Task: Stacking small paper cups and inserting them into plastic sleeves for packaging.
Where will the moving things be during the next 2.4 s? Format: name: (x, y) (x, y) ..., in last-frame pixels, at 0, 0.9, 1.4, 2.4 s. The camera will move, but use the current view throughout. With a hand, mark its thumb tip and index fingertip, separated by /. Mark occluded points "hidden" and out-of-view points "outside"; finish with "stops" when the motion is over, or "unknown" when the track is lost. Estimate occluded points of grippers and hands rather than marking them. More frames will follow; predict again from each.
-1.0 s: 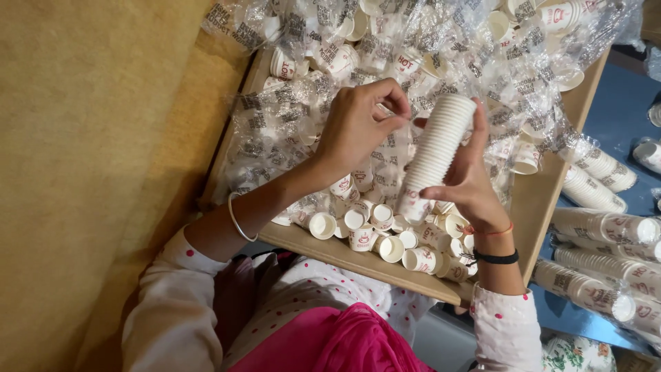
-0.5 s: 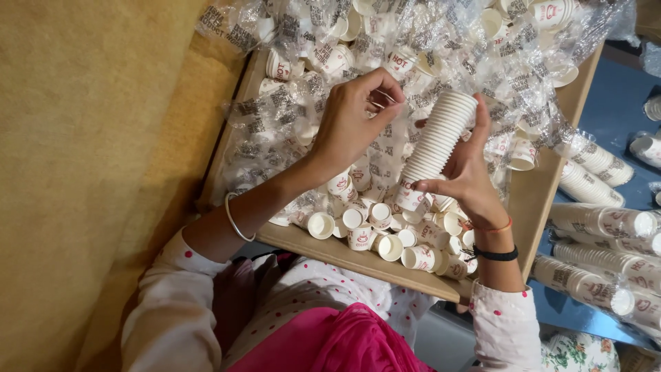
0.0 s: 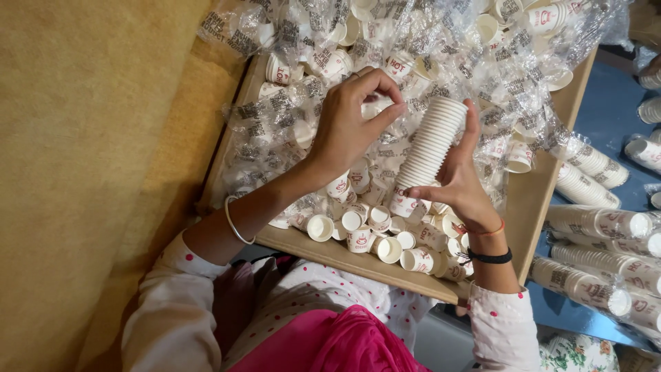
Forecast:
stack of white paper cups: (429, 155) (463, 134) (576, 133) (464, 154)
clear plastic sleeve: (386, 155) (408, 125) (432, 131) (404, 154)
left hand: (403, 109)/(395, 103) (411, 125)/(418, 97) (418, 134)/(438, 111) (420, 181)/(450, 136)
right hand: (408, 193)/(471, 99) (433, 171)/(530, 111) (522, 159)/outside (423, 181)/(509, 170)

